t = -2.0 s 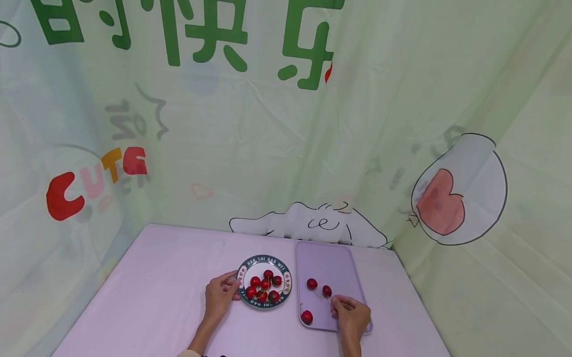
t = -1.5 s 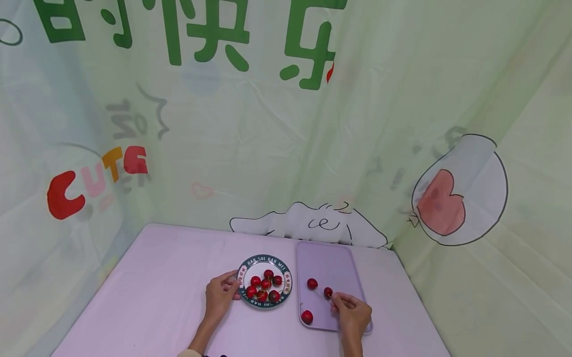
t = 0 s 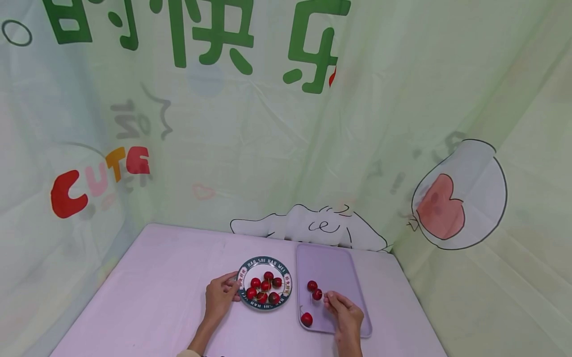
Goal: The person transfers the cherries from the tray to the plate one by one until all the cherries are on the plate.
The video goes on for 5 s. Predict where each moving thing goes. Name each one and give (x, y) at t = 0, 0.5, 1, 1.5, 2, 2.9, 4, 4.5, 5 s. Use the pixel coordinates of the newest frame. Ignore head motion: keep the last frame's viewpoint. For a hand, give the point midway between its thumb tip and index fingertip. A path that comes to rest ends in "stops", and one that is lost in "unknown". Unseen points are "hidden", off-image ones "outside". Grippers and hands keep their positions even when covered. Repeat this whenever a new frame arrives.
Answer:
red cherry: (317, 295) (311, 294) (305, 290) (299, 286) (291, 282) (276, 279) (266, 272) (261, 269) (260, 271)
right hand: (342, 289) (337, 288) (330, 286) (322, 280) (314, 276) (300, 273) (290, 265) (285, 263) (282, 264)

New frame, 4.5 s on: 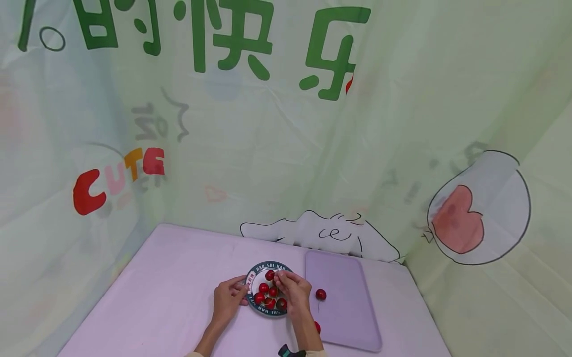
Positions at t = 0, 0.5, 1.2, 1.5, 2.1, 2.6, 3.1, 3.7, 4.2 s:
right hand: (294, 269) (292, 270) (288, 275) (287, 278) (289, 280) (298, 280) (310, 281) (327, 284) (334, 286)

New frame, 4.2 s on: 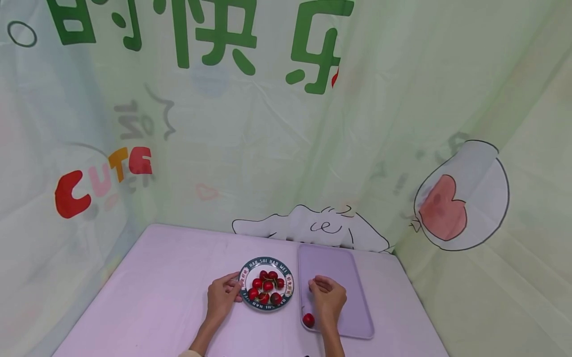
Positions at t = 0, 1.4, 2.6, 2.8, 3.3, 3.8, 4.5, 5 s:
right hand: (326, 278) (326, 297) (329, 298) (331, 297) (337, 296) (339, 291) (337, 286) (334, 285)

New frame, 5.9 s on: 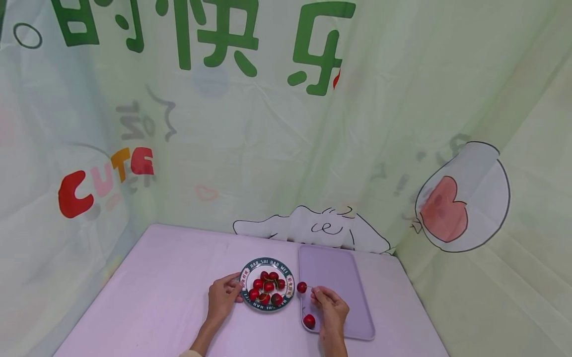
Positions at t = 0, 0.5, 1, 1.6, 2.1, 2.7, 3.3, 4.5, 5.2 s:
red cherry: (302, 288) (298, 286) (293, 286) (287, 283) (283, 284) stops
right hand: (328, 285) (324, 283) (320, 283) (314, 281) (311, 281) (306, 284) (306, 287) (310, 287) (328, 287)

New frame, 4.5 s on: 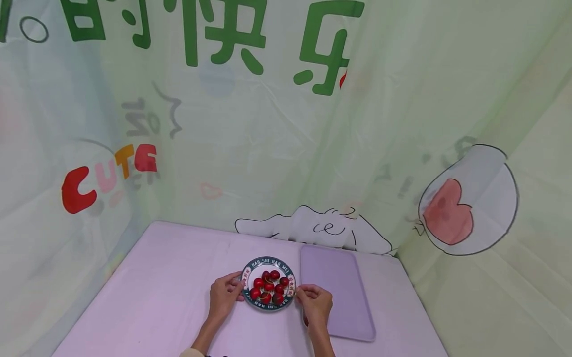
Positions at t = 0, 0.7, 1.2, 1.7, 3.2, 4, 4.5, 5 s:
red cherry: (306, 320) (306, 320) (306, 320) (306, 320) (306, 317) (302, 302) (306, 293) (305, 291)
right hand: (311, 287) (329, 288) (326, 292) (321, 304) (322, 304) (329, 298) (332, 295) (330, 293)

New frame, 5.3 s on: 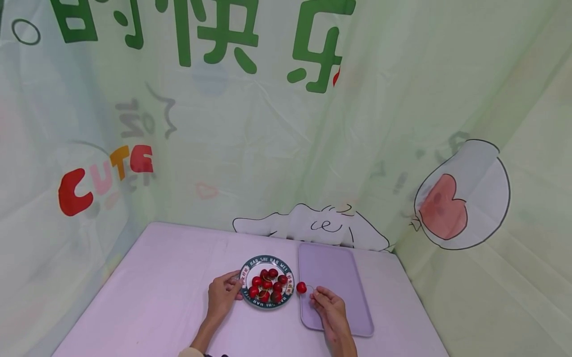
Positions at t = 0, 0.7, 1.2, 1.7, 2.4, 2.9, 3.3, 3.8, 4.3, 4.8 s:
red cherry: (301, 288) (299, 286) (297, 284) (293, 282) (287, 280) (282, 279) (280, 280) (277, 277) (275, 275) (271, 272)
right hand: (327, 289) (324, 288) (322, 287) (318, 284) (312, 281) (307, 281) (305, 280) (303, 278) (300, 275) (296, 272)

